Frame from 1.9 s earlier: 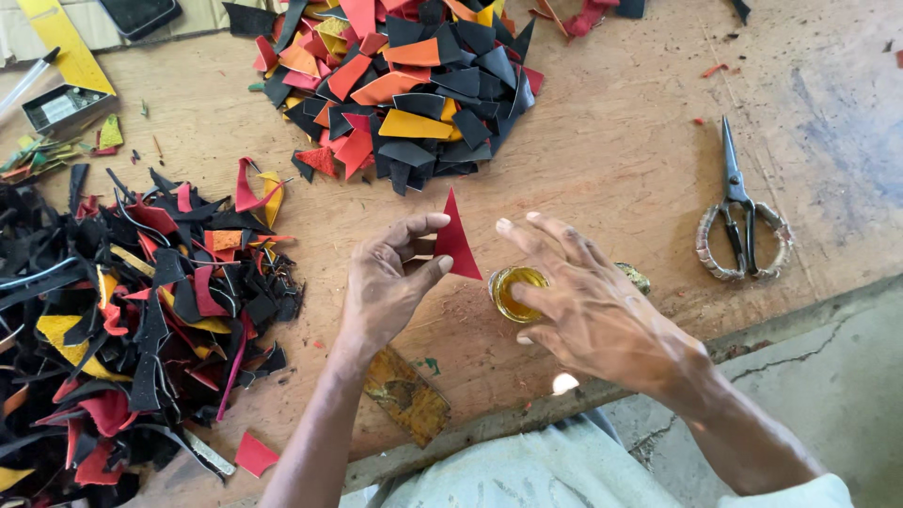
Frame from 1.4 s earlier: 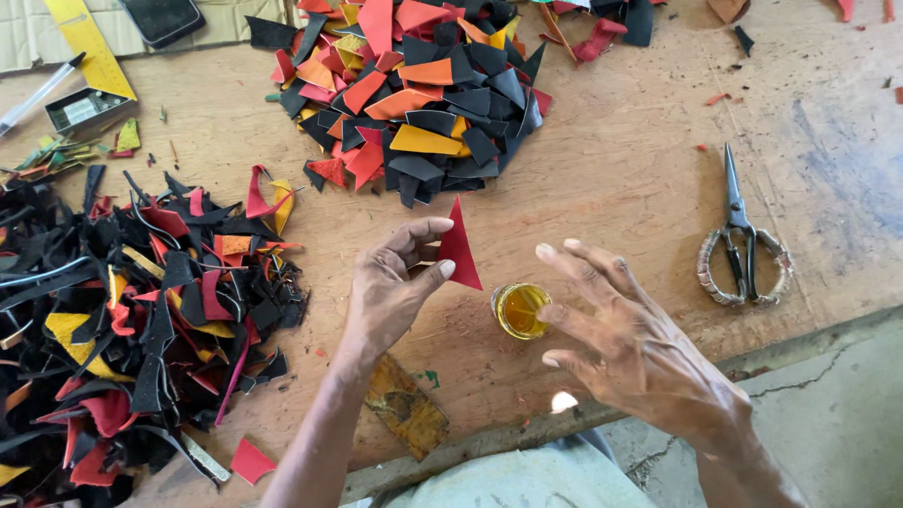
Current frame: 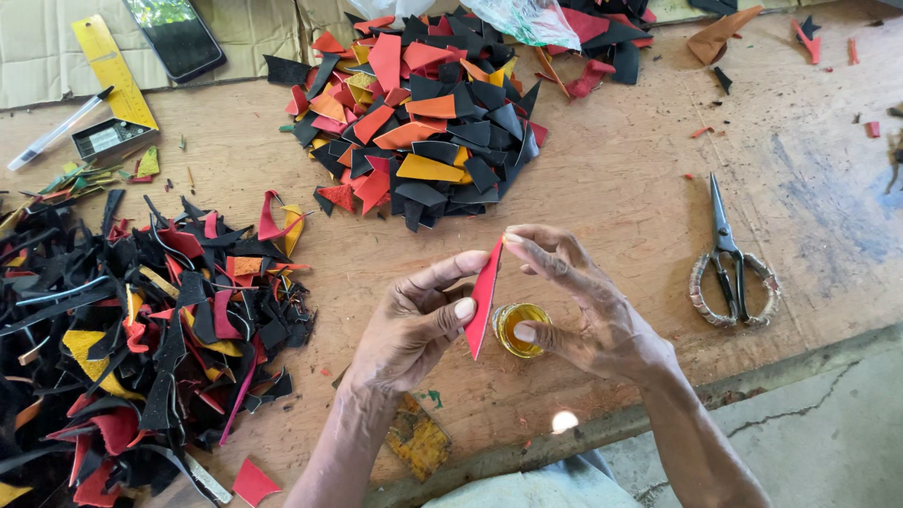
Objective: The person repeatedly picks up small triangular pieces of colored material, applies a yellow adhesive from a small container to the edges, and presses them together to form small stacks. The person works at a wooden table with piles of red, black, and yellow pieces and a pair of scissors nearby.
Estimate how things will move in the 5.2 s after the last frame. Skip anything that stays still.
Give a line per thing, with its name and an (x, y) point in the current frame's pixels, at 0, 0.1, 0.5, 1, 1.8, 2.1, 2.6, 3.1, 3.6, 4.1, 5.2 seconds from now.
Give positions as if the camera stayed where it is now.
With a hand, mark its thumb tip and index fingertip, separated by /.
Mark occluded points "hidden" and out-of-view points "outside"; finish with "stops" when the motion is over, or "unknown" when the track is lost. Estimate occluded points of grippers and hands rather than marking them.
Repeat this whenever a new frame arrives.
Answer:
large red leather triangle: (483, 299) (483, 295) (479, 288) (474, 280) (438, 270) (440, 277) (443, 278) (463, 287) (473, 298) (460, 270) (470, 301)
left hand: (467, 310)/(481, 261) (468, 306)/(479, 258) (463, 297)/(472, 249) (460, 287)/(467, 241) (426, 283)/(424, 247) (430, 287)/(427, 250) (431, 292)/(430, 254) (448, 302)/(455, 258) (458, 304)/(468, 261) (446, 289)/(449, 242) (456, 312)/(463, 266)
right hand: (517, 341)/(512, 242) (516, 343)/(506, 252) (517, 352)/(498, 316) (511, 336)/(499, 278) (524, 369)/(514, 332) (517, 370)/(507, 312) (521, 363)/(506, 318) (542, 340)/(539, 267) (500, 350)/(491, 254) (510, 335)/(470, 292) (503, 289)/(471, 262)

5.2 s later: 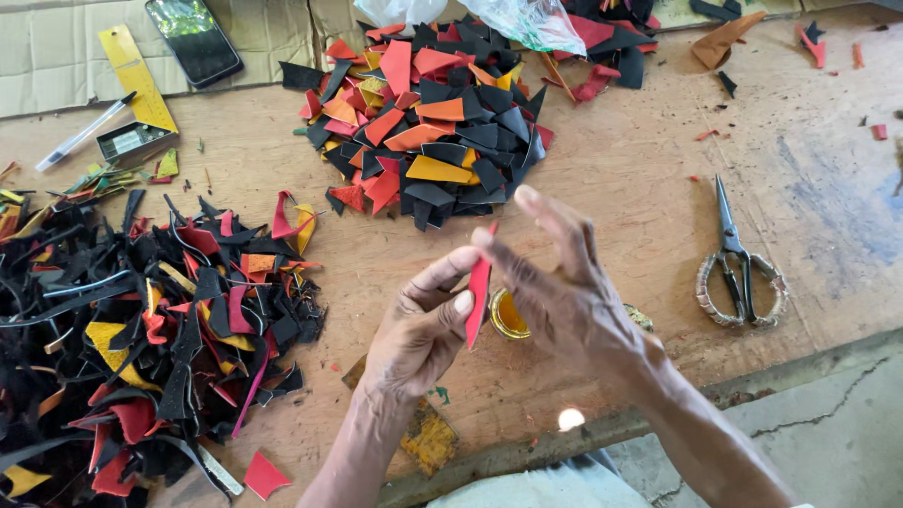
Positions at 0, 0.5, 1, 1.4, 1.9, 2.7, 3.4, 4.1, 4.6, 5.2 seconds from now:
large red leather triangle: (478, 289) (455, 282) (463, 290) (481, 284) (486, 269) (509, 271) (501, 251) (507, 247) (575, 225) (636, 201)
small jar of yellow glue: (514, 313) (521, 307) (549, 290) stops
left hand: (465, 300)/(472, 255) (451, 290)/(449, 238) (454, 301)/(450, 277) (471, 291)/(450, 272) (479, 277)/(477, 246) (499, 278)/(506, 241) (488, 260)/(490, 224) (494, 258)/(496, 222) (559, 239)/(572, 212) (624, 206)/(644, 195)
right hand: (511, 276)/(479, 244) (518, 346)/(545, 228) (569, 352)/(552, 292) (546, 327)/(542, 288) (567, 338)/(562, 291) (548, 340)/(550, 255) (551, 302)/(522, 277) (544, 299)/(517, 265) (645, 244)/(710, 177) (660, 231)/(712, 171)

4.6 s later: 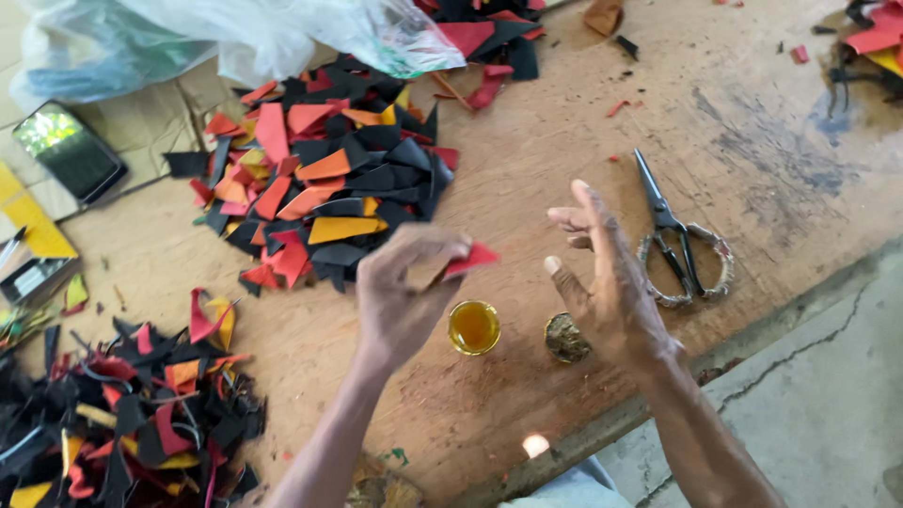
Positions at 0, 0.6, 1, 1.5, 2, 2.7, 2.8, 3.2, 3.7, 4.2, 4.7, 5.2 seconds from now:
large red leather triangle: (473, 258) (548, 201) (544, 205) (530, 205) stops
glue-stained rectangular plate: (381, 484) (381, 484) (381, 484) (381, 484) (381, 484) (381, 484) (381, 484) (381, 484) (381, 484) (381, 484) (381, 484) (375, 449)
pile of cut leather pieces: (322, 176) (322, 176) (322, 176) (319, 176) (325, 170) (313, 172) (312, 179) (297, 196) stops
heap of thin, mostly black leather offcuts: (113, 416) (113, 416) (113, 416) (113, 416) (113, 416) (113, 416) (113, 416) (113, 416) outside outside (68, 450) (68, 450)
left hand: (458, 278)/(456, 254) (536, 211)/(550, 197) (529, 223)/(539, 211) (438, 215)/(439, 178) (439, 192)/(430, 153) (421, 200)/(414, 170) (425, 207)/(423, 175) (317, 321)/(296, 278) (206, 346)/(140, 322) outside/(9, 362) (185, 430)/(197, 393) (104, 494)/(108, 467)
right hand: (544, 261)/(585, 180) (571, 233)/(602, 162) (572, 225)/(596, 157) (558, 229)/(568, 154) (513, 254)/(518, 164) (510, 275)/(515, 189) (503, 280)/(506, 194) (453, 315)/(443, 225) (205, 402)/(177, 328) (241, 373)/(213, 307) outside/(238, 427) (363, 438)/(344, 361)

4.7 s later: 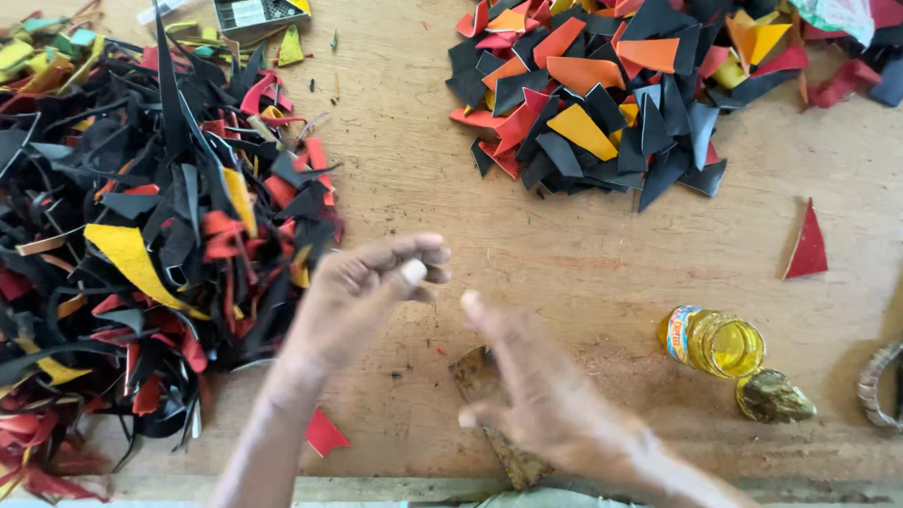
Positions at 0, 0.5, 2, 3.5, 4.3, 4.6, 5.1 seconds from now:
small black leather piece: hidden hidden hidden hidden (655, 222) (654, 251) (655, 286)
glue-stained rectangular plate: (498, 416) (557, 390) (523, 374) stops
pile of cut leather pieces: (600, 87) (600, 87) (600, 81) (549, 115) (539, 137) stops
left hand: (419, 270)/(436, 239) (360, 295)/(372, 271) (729, 117)/(760, 80) (626, 236)/(650, 202) (638, 226)/(640, 220) (646, 264)/(646, 229) (647, 289)/(649, 250)
right hand: (461, 416)/(468, 298) (577, 382)/(607, 302) (809, 190)/(889, 119) (832, 321)/outside (686, 379)/(812, 281) (724, 407)/(735, 341) (727, 396)/(720, 339)

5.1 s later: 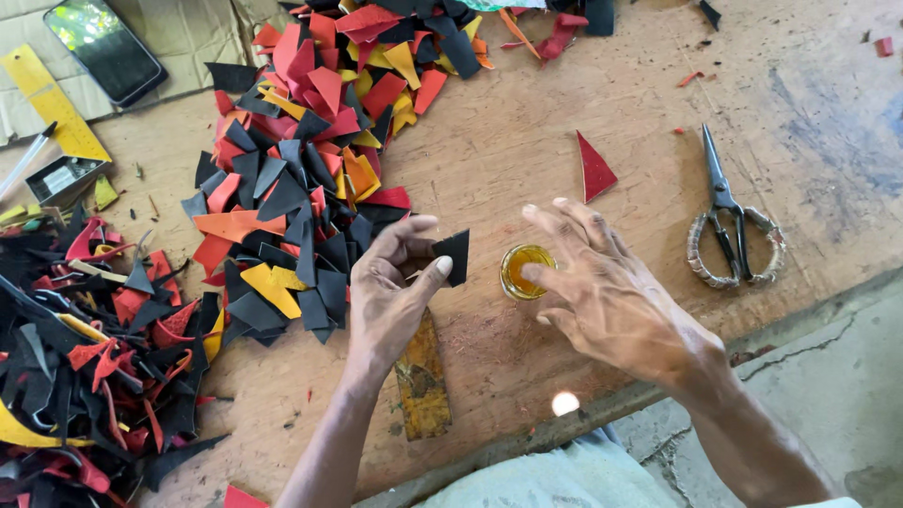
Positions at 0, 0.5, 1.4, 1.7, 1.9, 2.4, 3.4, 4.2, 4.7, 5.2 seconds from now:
small black leather piece: (453, 257) (462, 260) (487, 249) (485, 244) (483, 240) (481, 244) (460, 247) (464, 264) (488, 287) (484, 278)
left hand: (446, 262)/(434, 230) (452, 271)/(452, 242) (470, 267)/(476, 230) (468, 261)/(474, 224) (468, 258)/(472, 221) (467, 263)/(472, 224) (452, 265)/(454, 215) (458, 275)/(455, 247) (476, 284)/(491, 258) (472, 276)/(483, 251)
right hand: (546, 320)/(525, 275) (550, 320)/(534, 274) (512, 335)/(501, 273) (523, 301)/(502, 276) (544, 285)/(502, 256) (540, 256)/(512, 236) (552, 313)/(535, 267) (564, 332)/(542, 288) (533, 352)/(517, 260) (533, 387)/(498, 311)

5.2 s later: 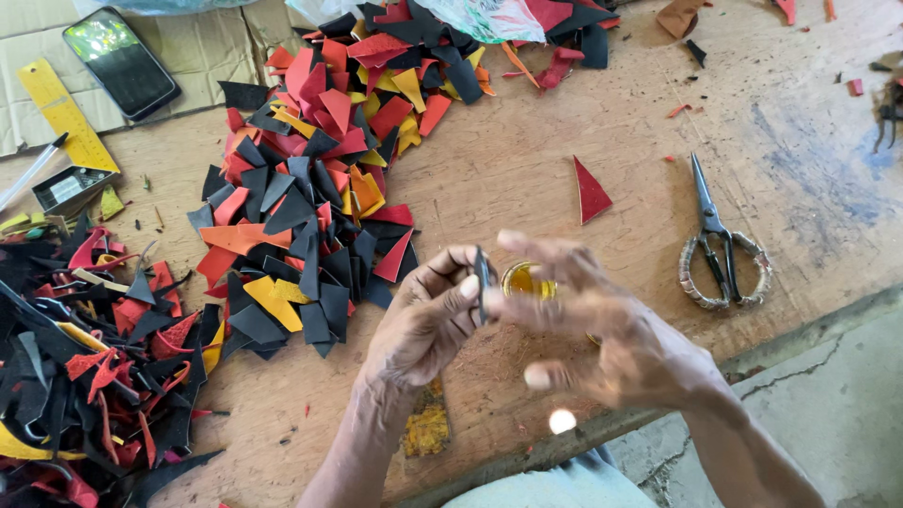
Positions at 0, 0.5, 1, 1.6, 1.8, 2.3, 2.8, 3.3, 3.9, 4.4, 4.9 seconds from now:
small black leather piece: (483, 282) (478, 258) (486, 266) (483, 260) (502, 286) (556, 191) (594, 180) (594, 185) (584, 183) stops
small red leather triangle: (394, 257) (394, 257) (394, 257) (394, 257) (394, 257) (394, 257) (394, 257) (394, 257) (394, 257) (400, 236) (447, 270)
left hand: (471, 281)/(482, 259) (463, 274)/(465, 243) (469, 273)/(474, 245) (466, 269)/(473, 243) (493, 293)/(503, 257) (556, 193)/(571, 179) (591, 186)/(609, 173) (588, 198)/(607, 182) (563, 168)/(554, 161) (398, 252)/(391, 241) (446, 269)/(450, 252)
right hand: (528, 388)/(496, 310) (534, 354)/(517, 247) (514, 331)/(506, 247) (523, 330)/(502, 305) (547, 241)/(557, 173) (610, 221)/(648, 149) (613, 210)/(663, 132) (610, 206)/(663, 129) (625, 218)/(666, 141) (540, 331)/(523, 269) (521, 332)/(526, 292)

